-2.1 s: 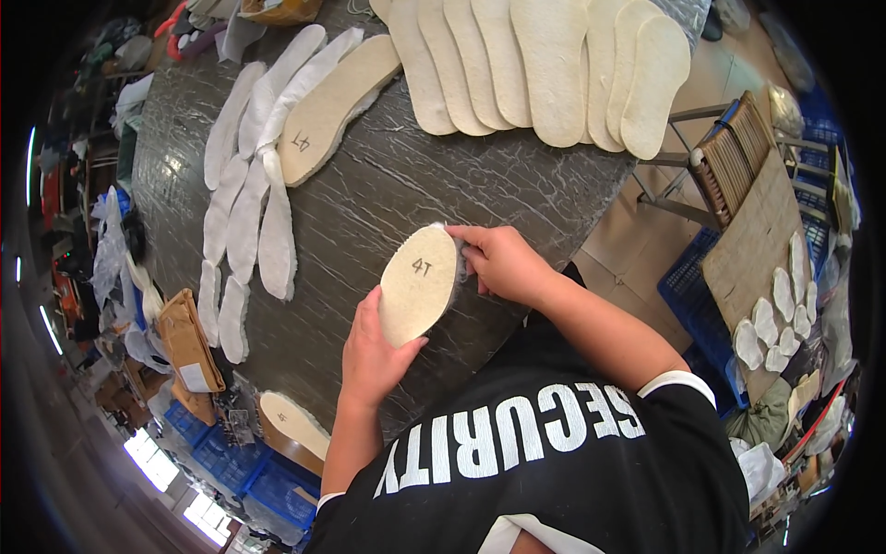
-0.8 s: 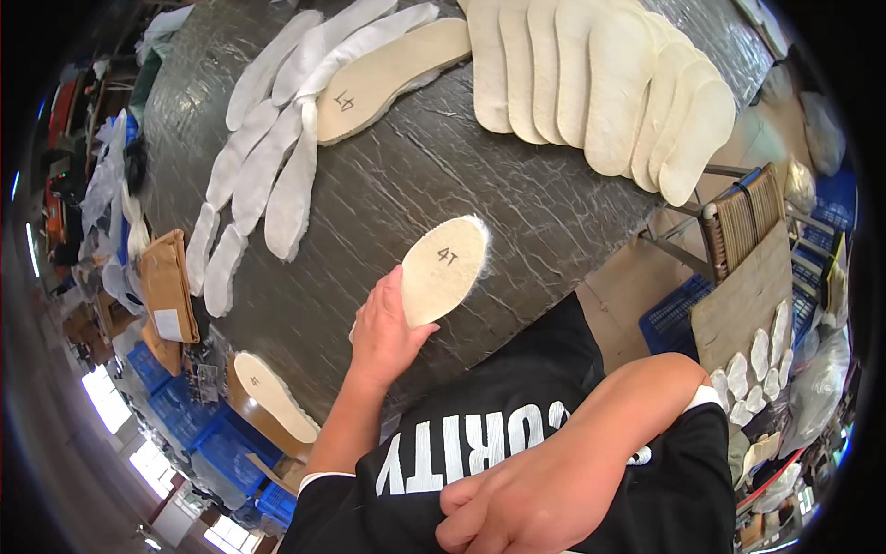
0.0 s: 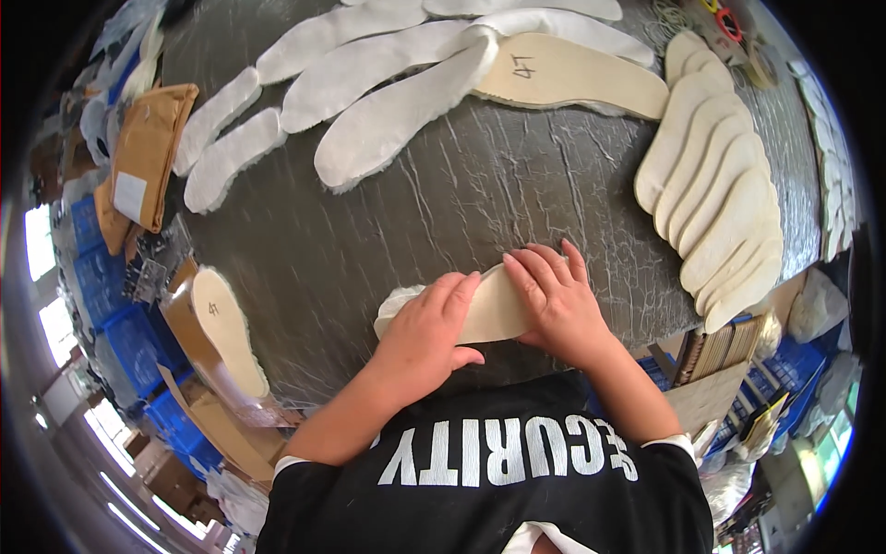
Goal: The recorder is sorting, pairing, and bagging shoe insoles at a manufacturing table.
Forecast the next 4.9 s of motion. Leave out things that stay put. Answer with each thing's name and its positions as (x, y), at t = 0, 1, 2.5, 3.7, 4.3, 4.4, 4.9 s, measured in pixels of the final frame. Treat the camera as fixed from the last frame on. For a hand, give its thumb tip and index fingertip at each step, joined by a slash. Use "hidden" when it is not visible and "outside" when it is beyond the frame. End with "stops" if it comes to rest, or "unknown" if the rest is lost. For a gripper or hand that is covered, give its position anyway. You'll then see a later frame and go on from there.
cream fur-lined insole marked 47: (487, 305) (474, 307) (474, 304) (486, 305) (504, 353) (509, 357) (515, 375)
left hand: (469, 353)/(470, 279) (399, 306)/(405, 302) (396, 319)/(397, 315) (348, 294)/(367, 266) (460, 352)/(450, 334) (464, 360)/(456, 340) (500, 391)/(494, 378)
right hand: (523, 332)/(504, 260) (450, 315)/(444, 306) (462, 297)/(456, 271) (483, 289)/(476, 293) (486, 318)/(475, 330) (487, 322)/(475, 335) (482, 343)/(469, 352)

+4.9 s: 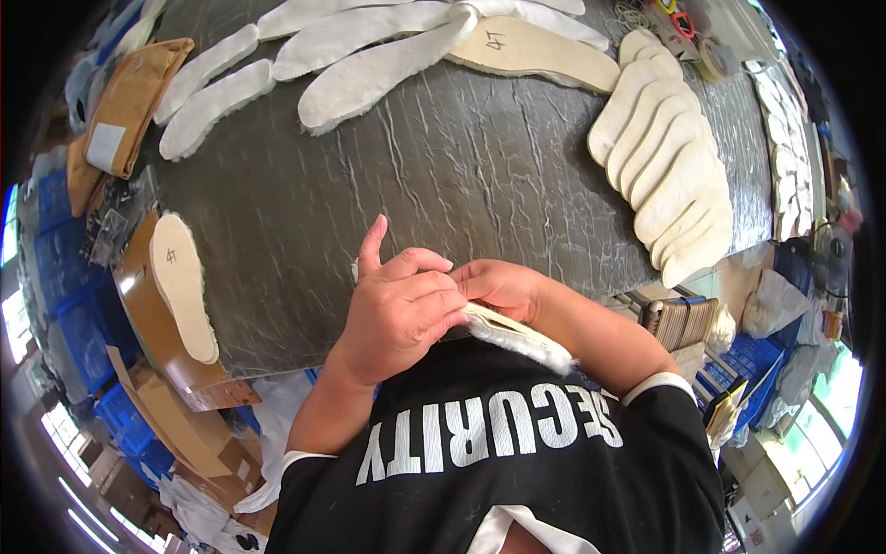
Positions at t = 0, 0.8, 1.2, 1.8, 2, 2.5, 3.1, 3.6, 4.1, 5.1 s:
cream fur-lined insole marked 47: (478, 320) (468, 328) (454, 312) (449, 285) (435, 285) (219, 267) stops
white fleece insole liner: (381, 72) (381, 72) (381, 72) (381, 72) (381, 72) (381, 72) (428, 111) (538, 260) (506, 237) (553, 244)
cream felt insole marked 47: (698, 253) (698, 253) (698, 253) (698, 253) (698, 253) (698, 253) (698, 253) (698, 253) (749, 266) (509, 269)
left hand: (466, 324)/(459, 306) (488, 361)/(496, 341) (491, 361)/(502, 350) (423, 283)/(407, 230) (421, 285)/(405, 233) (210, 331)/(194, 325) (375, 182)/(370, 175) (525, 240)/(526, 235) (637, 254)/(652, 242) (466, 319)/(485, 267)
right hand: (442, 290)/(429, 302) (432, 302)/(425, 305) (419, 283)/(416, 289) (441, 342)/(435, 271) (440, 341)/(431, 266) (466, 249)/(468, 210) (454, 228)/(465, 201) (559, 243)/(567, 220) (740, 276)/(740, 274) (557, 288)/(552, 259)

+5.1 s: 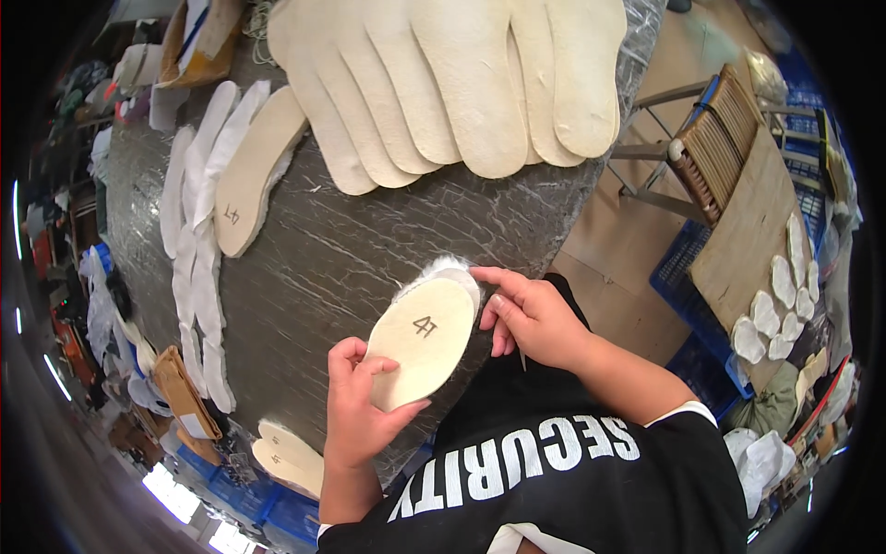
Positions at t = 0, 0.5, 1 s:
left hand: (424, 404)/(390, 367) (423, 391)/(394, 353) (420, 390)/(394, 349)

